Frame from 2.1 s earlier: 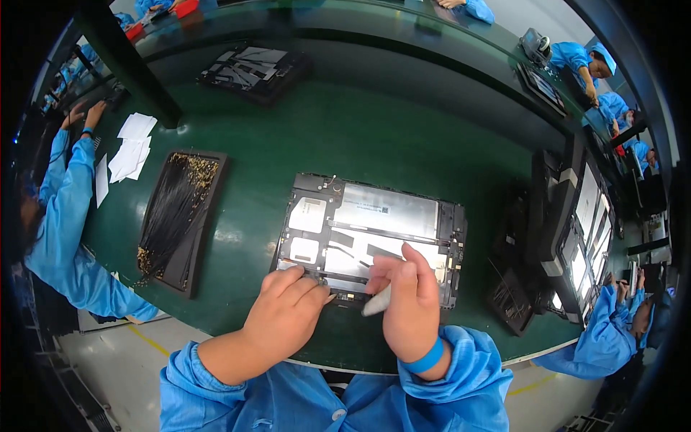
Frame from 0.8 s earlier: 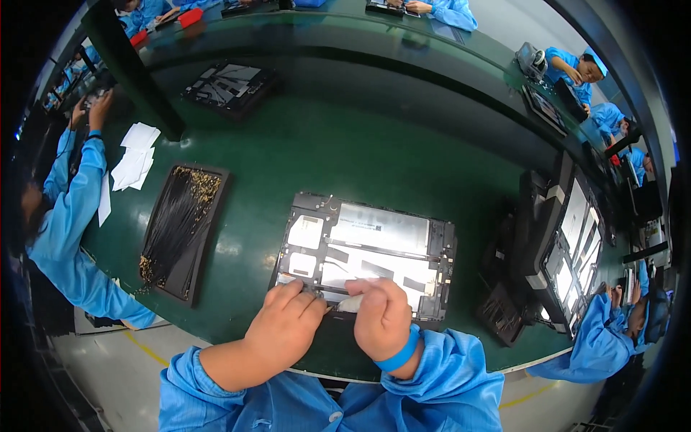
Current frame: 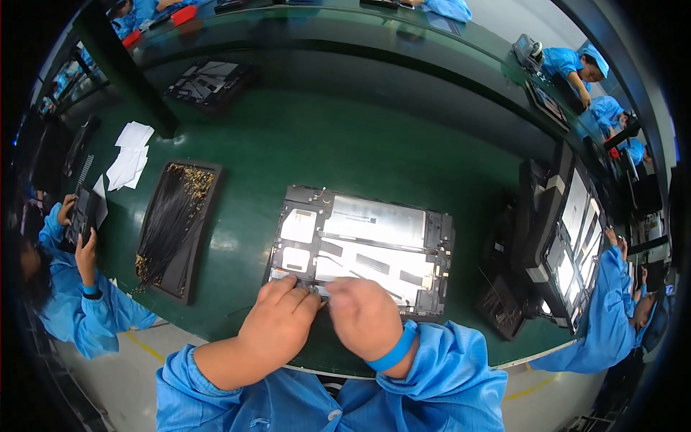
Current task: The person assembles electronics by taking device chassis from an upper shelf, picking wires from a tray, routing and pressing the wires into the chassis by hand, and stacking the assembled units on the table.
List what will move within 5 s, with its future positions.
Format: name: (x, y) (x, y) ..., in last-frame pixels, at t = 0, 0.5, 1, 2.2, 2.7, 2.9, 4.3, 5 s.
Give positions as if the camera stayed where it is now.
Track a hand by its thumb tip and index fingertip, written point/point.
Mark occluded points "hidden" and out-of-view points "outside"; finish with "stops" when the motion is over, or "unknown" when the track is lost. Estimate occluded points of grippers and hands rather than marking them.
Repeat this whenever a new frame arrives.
black and silver tablet chassis: (361, 252) (361, 252) (361, 252) (361, 252) (361, 252) (361, 252) (361, 252) (374, 142)
white pointed pressing tool: (327, 293) (354, 286) (361, 309) hidden hidden (421, 354) (432, 296) (430, 225)
thin black wire with gold tips: (305, 303) (281, 297) (309, 317) (331, 223) (331, 223) (331, 223) (331, 223) hidden
left hand: (308, 315)/(315, 298) (281, 307)/(285, 307) (302, 328)/(309, 325) (297, 305)/(302, 307) (365, 367)/(377, 361) (359, 328)/(369, 316) (328, 286)/(333, 267) (205, 217)/(194, 207)
right hand: (329, 296)/(332, 288) (371, 253)/(363, 246) (363, 265)/(357, 251) (469, 272)/(469, 265) (395, 385)/(393, 369) (428, 313)/(426, 300) (452, 266)/(449, 252) (437, 166)/(422, 184)

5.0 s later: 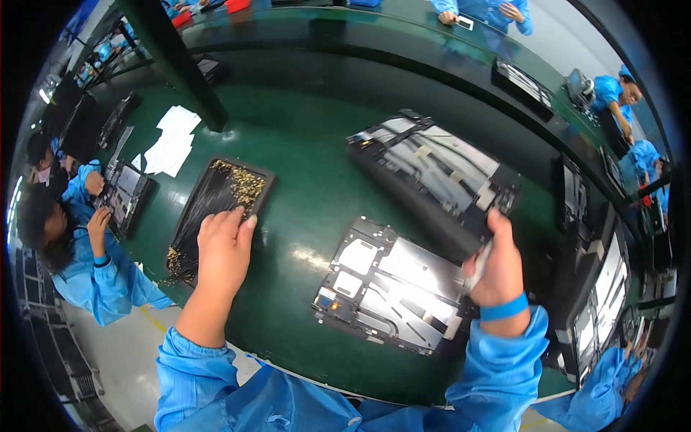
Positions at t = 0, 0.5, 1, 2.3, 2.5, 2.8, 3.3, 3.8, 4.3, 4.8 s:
black and silver tablet chassis: (437, 175) (349, 99) stops
white pointed pressing tool: (477, 268) hidden hidden (380, 329) (379, 329) (379, 325) (380, 319) hidden hidden hidden
thin black wire with gold tips: hidden hidden (354, 370) (276, 315) (276, 315) (272, 318) (292, 295) (343, 317) hidden hidden
left hand: (252, 223)/(241, 209) (279, 263)/(277, 256) (331, 370)/(351, 358) (340, 332)/(352, 321) (340, 332)/(351, 321) (338, 332)/(347, 320) (292, 297)/(292, 287) (330, 336)/(333, 328) (318, 317)/(320, 324) (346, 345)/(343, 342)
right hand: (495, 212)/(477, 226) (435, 274)/(430, 270) (364, 376)/(358, 371) (390, 327)/(394, 311) (392, 325)/(391, 312) (355, 326)/(357, 323) (400, 297)/(396, 288) (371, 299)/(373, 284) (464, 315)/(462, 311) (521, 347)/(523, 336)

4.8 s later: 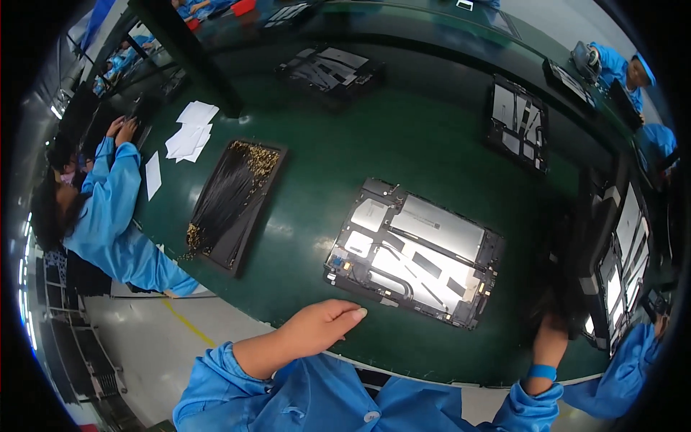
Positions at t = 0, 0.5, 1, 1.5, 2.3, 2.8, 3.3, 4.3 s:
black and silver tablet chassis: (413, 254) (413, 254) (413, 254) (413, 254) (413, 254) (413, 254) (413, 254) (439, 264)
thin black wire with gold tips: hidden hidden (552, 341) (441, 336) (421, 312) (421, 313) (425, 311) hidden
left hand: (361, 311)/(361, 312) (352, 310)/(351, 304) (365, 325)/(360, 309) (405, 376)/(426, 365) (408, 315)/(419, 301) (403, 317)/(418, 302) (407, 318)/(421, 303) (392, 101)/(379, 123)
right hand: (548, 322)/(549, 311) (551, 323)/(547, 326) (554, 345)/(550, 347) (452, 389)/(451, 384) (481, 314)/(486, 296) (469, 318)/(473, 300) (456, 315)/(453, 302) (476, 328)/(470, 328)

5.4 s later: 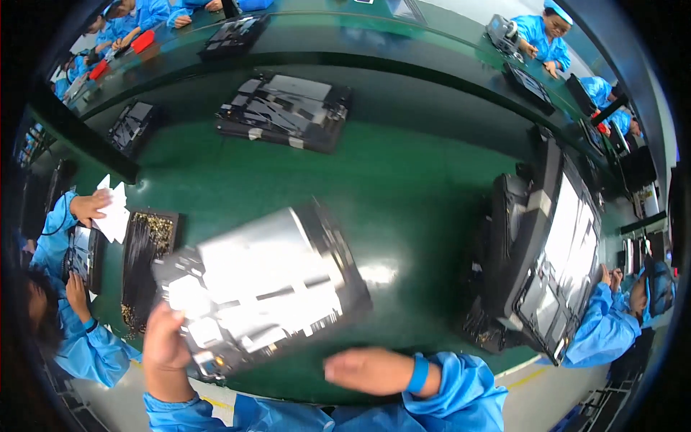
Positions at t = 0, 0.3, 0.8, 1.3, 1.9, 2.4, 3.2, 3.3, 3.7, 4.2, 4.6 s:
black and silver tablet chassis: (262, 287) (307, 297) stops
white pointed pressing tool: hidden hidden hidden hidden hidden hidden hidden (331, 385) (297, 352) (293, 351) (295, 346)
thin black wire with gold tips: hidden hidden hidden (286, 361) (290, 383) (261, 346) (295, 370) (281, 355) (280, 352) (205, 357) (204, 358)
left hand: (180, 307)/(194, 288) (172, 265)/(163, 256) (146, 264)/(144, 264) (271, 372)/(275, 361) (275, 392)/(284, 380) (236, 351)/(239, 340) (283, 378)/(286, 366) (276, 364)/(275, 354) (272, 358)/(274, 347) stops
right hand: (332, 370)/(327, 366) (312, 389)/(308, 378) (311, 382)/(309, 371) (294, 384)/(292, 361) (292, 383)/(291, 388) (310, 353)/(302, 355) (306, 374)/(299, 369) (310, 356)/(305, 346) (312, 344)/(311, 324) (305, 346)/(301, 330) (277, 355)/(279, 349)

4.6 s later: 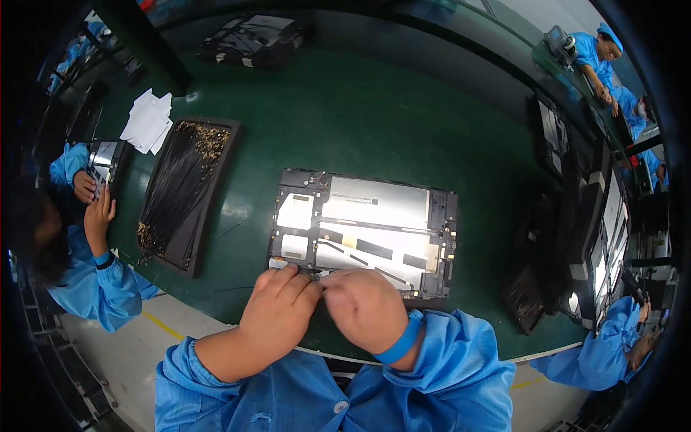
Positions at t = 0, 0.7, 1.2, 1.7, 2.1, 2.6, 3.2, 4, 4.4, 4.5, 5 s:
black and silver tablet chassis: (363, 234) (363, 234) (363, 234) (363, 234) (363, 234) (363, 234) (363, 234) (355, 236) (357, 154) (349, 82) (321, 46)
black and silver tablet chassis: (552, 132) (552, 132) (552, 132) (552, 132) (552, 132) (552, 132) (552, 132) (552, 132) (552, 132) (552, 132) (465, 72)
white pointed pressing tool: (351, 282) (355, 274) hidden hidden hidden (423, 353) (420, 291) (452, 333) (432, 243) (404, 168) (484, 143)
thin black wire with gold tips: (229, 289) (294, 293) hidden hidden hidden hidden hidden hidden hidden hidden hidden
thin black wire with gold tips: hidden hidden hidden hidden (510, 300) (387, 312) (383, 293) hidden hidden hidden hidden
left hand: (308, 303)/(316, 284) (280, 305)/(286, 300) (301, 296)/(306, 295) (287, 285)/(292, 293) (303, 309)/(300, 300) (370, 324)/(379, 313) (370, 299)/(380, 287) (276, 249)/(260, 231) (255, 211)/(241, 192) (275, 229)/(264, 209) (252, 248)/(245, 232)
right hand: (329, 290)/(331, 284) (380, 239)/(361, 235) (306, 262)/(317, 257) (511, 304)/(511, 304) (497, 319)/(496, 317) (409, 321)/(398, 323) (437, 285)/(440, 269) (446, 280)/(443, 279) (431, 178)/(413, 196) (424, 110)/(408, 123) (508, 116)/(489, 119)

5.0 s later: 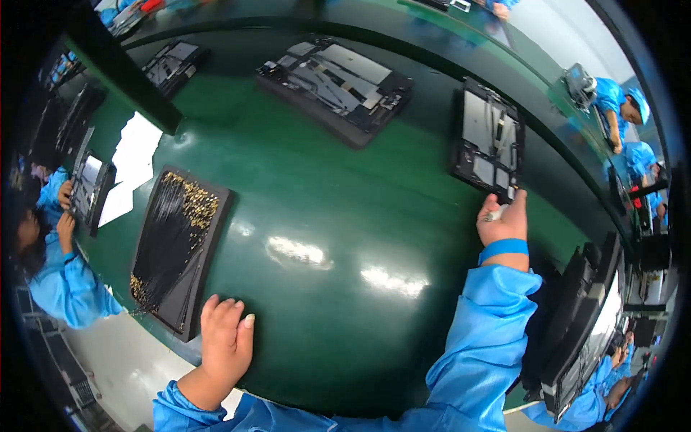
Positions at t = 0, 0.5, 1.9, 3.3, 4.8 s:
black and silver tablet chassis: (489, 138) (429, 235) (360, 322) stops
white pointed pressing tool: (494, 215) (409, 343) hidden (336, 385) hidden
thin black wire with gold tips: hidden hidden (316, 397) (232, 369) hidden
left hand: (247, 320)/(239, 305) (293, 323)/(288, 301) (296, 399)/(305, 389) (307, 378)/(313, 368) (284, 366)/(289, 363)
right hand: (525, 188)/(505, 189) (440, 297)/(414, 306) (326, 398)/(311, 390) (347, 382)/(347, 367) (312, 345)/(317, 339)

